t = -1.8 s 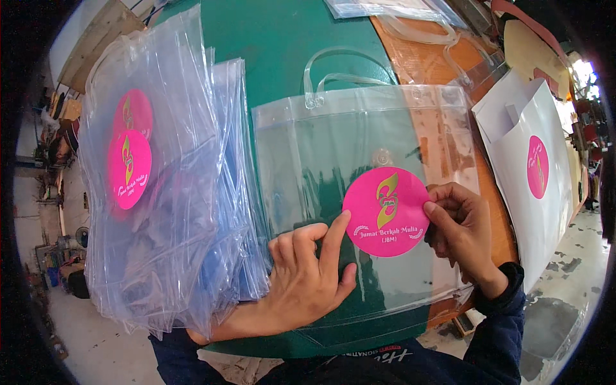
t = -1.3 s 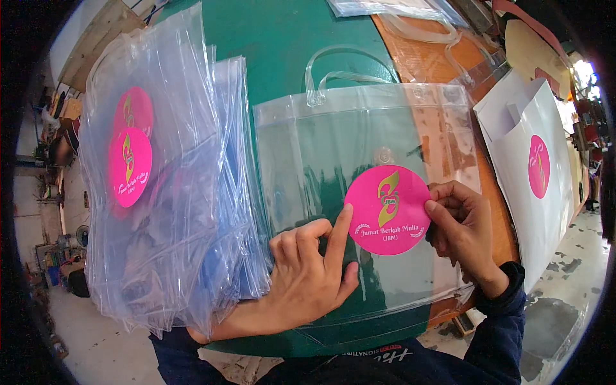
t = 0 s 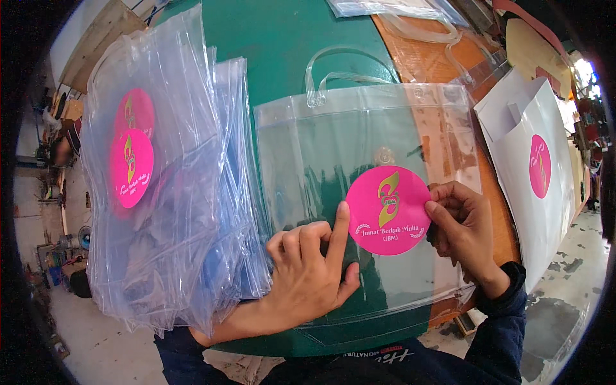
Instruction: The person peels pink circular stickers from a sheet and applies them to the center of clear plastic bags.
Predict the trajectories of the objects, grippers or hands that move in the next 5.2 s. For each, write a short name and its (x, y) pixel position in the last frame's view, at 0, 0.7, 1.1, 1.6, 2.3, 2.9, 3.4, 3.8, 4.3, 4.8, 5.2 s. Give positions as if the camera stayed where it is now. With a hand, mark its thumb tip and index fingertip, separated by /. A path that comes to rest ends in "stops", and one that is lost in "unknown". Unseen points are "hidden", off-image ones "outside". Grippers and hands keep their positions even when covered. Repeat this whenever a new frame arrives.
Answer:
left hand: (349, 265)/(342, 209) (357, 272)/(362, 230) (360, 279)/(367, 256) (357, 277)/(364, 263) (365, 278)/(350, 217) (381, 260)/(365, 198) (374, 257)/(354, 193) (372, 256)/(361, 180) (373, 260)/(387, 216) (380, 288)/(399, 255) (384, 250)/(362, 178)

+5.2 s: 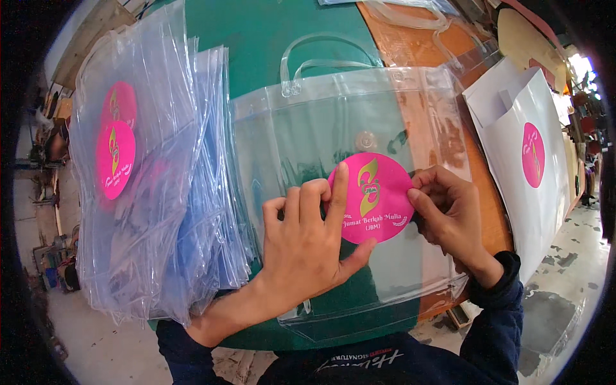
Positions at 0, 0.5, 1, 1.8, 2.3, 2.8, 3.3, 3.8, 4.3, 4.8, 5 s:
left hand: (368, 240)/(342, 164) (359, 234)/(361, 162) (376, 256)/(376, 180) (379, 270)/(376, 205) (370, 285)/(386, 238) (365, 244)/(367, 176) (360, 254)/(385, 221) (361, 249)/(370, 195) (421, 298)/(442, 248) (426, 299)/(444, 243) (426, 297)/(443, 250)

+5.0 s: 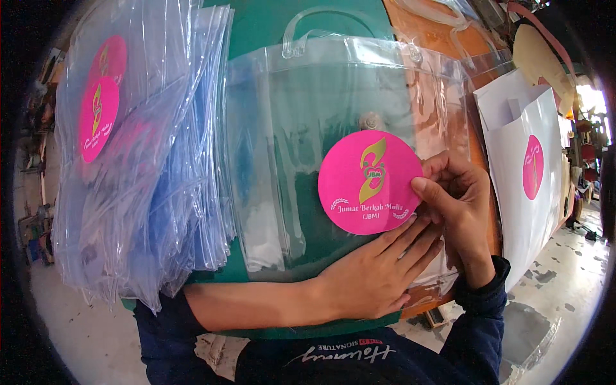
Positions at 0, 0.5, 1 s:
left hand: (412, 294)/(435, 247) (417, 94)/(399, 31) (412, 111)/(383, 26)
right hand: (414, 179)/(418, 176) (403, 159)/(407, 162) (407, 169)/(412, 169)

